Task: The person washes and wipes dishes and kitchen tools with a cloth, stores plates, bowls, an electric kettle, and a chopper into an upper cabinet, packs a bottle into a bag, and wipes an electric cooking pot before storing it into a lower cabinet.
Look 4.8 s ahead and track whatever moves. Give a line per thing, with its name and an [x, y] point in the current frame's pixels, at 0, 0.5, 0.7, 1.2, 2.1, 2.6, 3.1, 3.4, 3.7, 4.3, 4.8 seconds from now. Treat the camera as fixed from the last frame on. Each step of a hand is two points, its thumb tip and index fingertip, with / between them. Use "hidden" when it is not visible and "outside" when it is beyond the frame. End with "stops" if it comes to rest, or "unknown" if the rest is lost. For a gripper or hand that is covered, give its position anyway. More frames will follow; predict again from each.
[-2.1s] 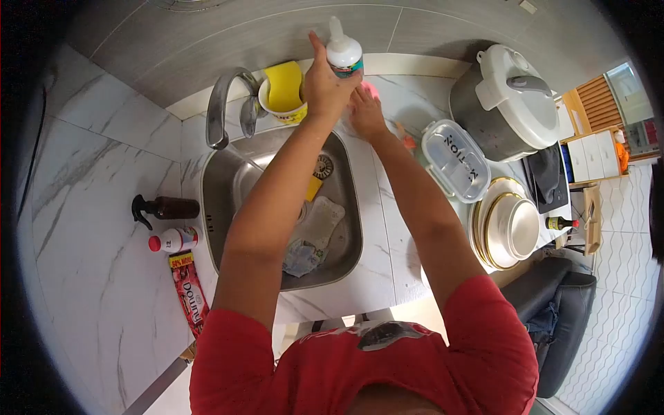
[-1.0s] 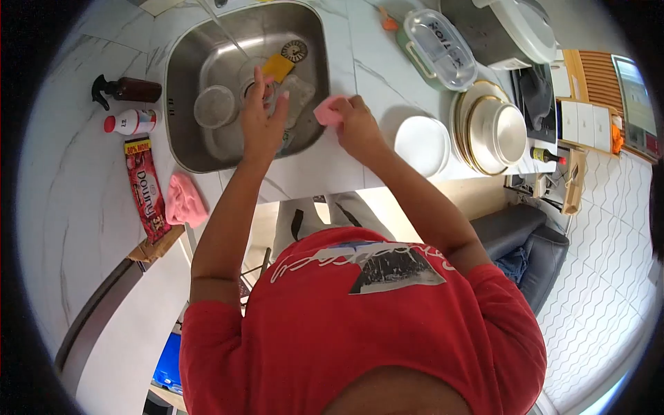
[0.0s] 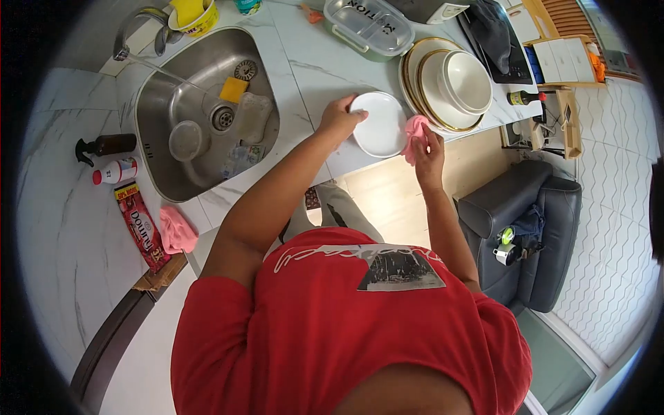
pink cloth: [416, 135] [241, 150] [296, 96] [289, 129] [325, 102] [285, 91] [301, 114] [402, 121] [376, 89] [334, 129] [334, 129]
stack of small white plates: [379, 123] [184, 144] [155, 176] [138, 218] [239, 150] [292, 107] [299, 100] [302, 84] [293, 62] [296, 46] [296, 46]
left hand: [366, 112]/[362, 99] [169, 149]/[166, 132] [146, 179]/[145, 163] [130, 217]/[131, 204] [221, 140]/[214, 125] [266, 92]/[267, 85] [270, 86]/[275, 80] [274, 70]/[275, 63] [265, 54]/[261, 47] [246, 37]/[234, 26] unknown
right hand: [414, 140]/[423, 126] [252, 149]/[246, 135] [321, 98]/[324, 80] [299, 137]/[281, 124] [334, 90]/[334, 71] [288, 101]/[285, 82] [290, 123]/[281, 101] [393, 132]/[404, 113] [358, 96]/[373, 76] [298, 7]/outside unknown

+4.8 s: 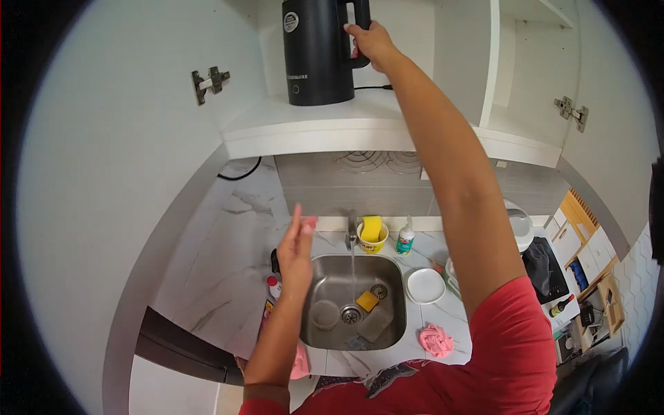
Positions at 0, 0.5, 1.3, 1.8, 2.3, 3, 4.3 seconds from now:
black electric kettle: [320, 47] [308, 66] [616, 135] [567, 79] [522, 78] [518, 77] hidden
left hand: [310, 226]/[301, 207] [279, 129]/[292, 136] [577, 12]/[589, 29] [555, 81]/[550, 78] [522, 104]/[512, 109] [516, 123]/[496, 77] [461, 271]/[466, 259]
right hand: [341, 26]/[354, 33] [371, 12]/[374, 23] unknown

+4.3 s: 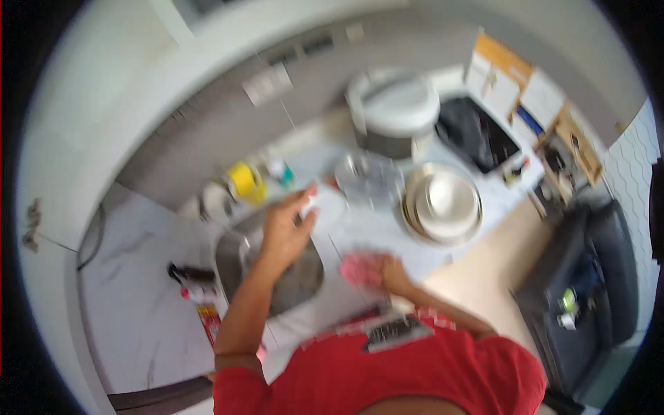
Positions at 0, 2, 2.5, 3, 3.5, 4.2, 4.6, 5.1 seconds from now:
pink cloth: [362, 269] hidden hidden [234, 27] [85, 183] outside outside outside

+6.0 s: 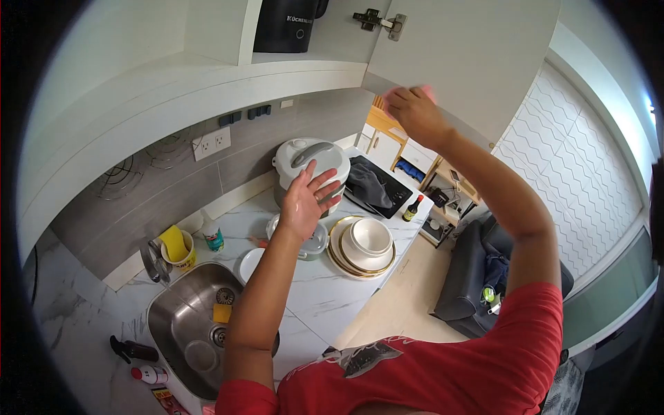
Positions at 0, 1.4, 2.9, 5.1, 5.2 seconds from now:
pink cloth: [411, 98] [390, 231] [393, 229] hidden hidden
left hand: [300, 171]/[315, 162] [349, 264]/[336, 262] [343, 282]/[325, 263] unknown
right hand: [392, 112]/[389, 108] [394, 218]/[393, 223] [382, 232]/[382, 226] unknown

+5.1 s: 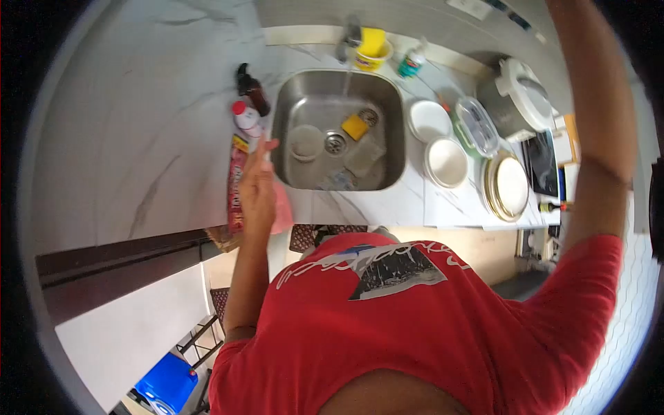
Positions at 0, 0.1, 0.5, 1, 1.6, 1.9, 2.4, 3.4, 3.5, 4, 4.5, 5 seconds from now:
stack of white bowls: [447, 163] [447, 163] [447, 163] [447, 163] [447, 163] [447, 163] [447, 163] [447, 163] [447, 163] [447, 163] [439, 162] [368, 183]
stack of gold-rimmed plates: [506, 186] [506, 186] [506, 186] [504, 184] [513, 204] [539, 186] hidden hidden hidden hidden hidden hidden

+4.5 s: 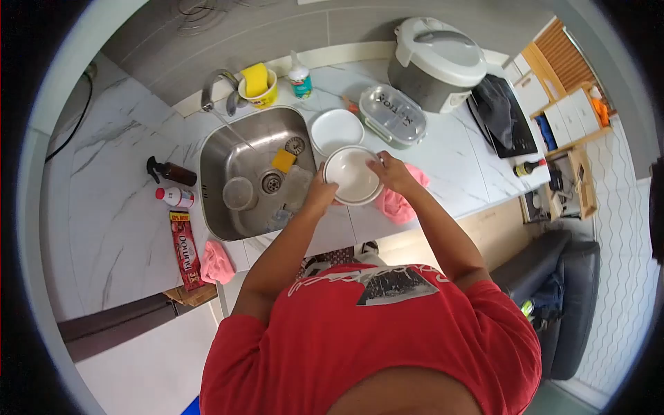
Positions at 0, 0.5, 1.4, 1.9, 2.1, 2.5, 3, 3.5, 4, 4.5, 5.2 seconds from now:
stack of small white plates: [337, 132] [332, 133] [332, 131] [300, 134] [187, 119] hidden hidden hidden hidden hidden hidden
stack of white bowls: [353, 174] [281, 221] [243, 225] [233, 212] [202, 207] [175, 213] [48, 128] hidden hidden hidden hidden
left hand: [339, 181]/[331, 167] [270, 240]/[263, 223] [229, 246]/[224, 226] [218, 236]/[213, 216] [189, 236]/[184, 211] [159, 249]/[151, 219] unknown
right hand: [367, 164]/[376, 155] [346, 134]/[356, 133] [329, 138]/[358, 120] [308, 135]/[314, 109] [199, 122]/[213, 78] unknown

